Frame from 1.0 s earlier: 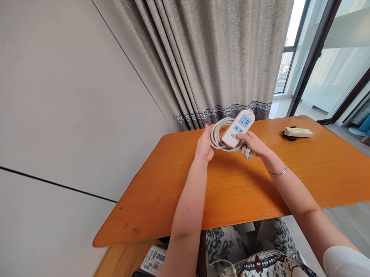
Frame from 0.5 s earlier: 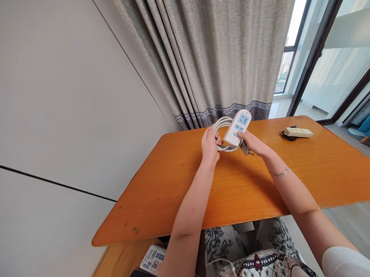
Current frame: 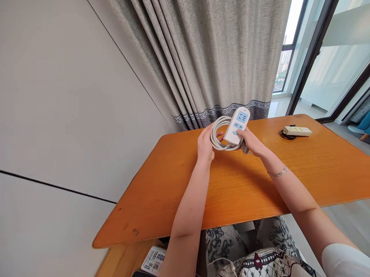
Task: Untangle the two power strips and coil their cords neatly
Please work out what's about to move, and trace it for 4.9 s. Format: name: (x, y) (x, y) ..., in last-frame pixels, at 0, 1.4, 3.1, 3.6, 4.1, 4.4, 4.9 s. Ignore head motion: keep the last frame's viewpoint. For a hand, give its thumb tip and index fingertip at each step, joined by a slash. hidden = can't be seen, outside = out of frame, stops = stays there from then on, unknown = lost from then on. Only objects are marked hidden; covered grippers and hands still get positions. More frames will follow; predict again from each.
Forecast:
white power strip with blue sockets and coiled cord: (236, 128) (231, 133) (238, 126) (235, 128) (240, 125) (266, 138) (314, 151)
left hand: (211, 127)/(214, 121) (220, 130)/(221, 124) (206, 125)/(220, 130) (201, 129)/(214, 139) (212, 129)/(222, 131) (211, 129)/(213, 127) (219, 132)/(218, 129)

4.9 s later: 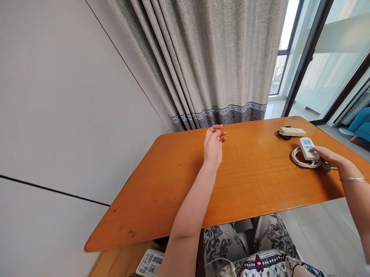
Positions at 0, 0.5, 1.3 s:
right hand: (311, 148)/(309, 152) (309, 147)/(307, 145) (257, 149)/(254, 143)

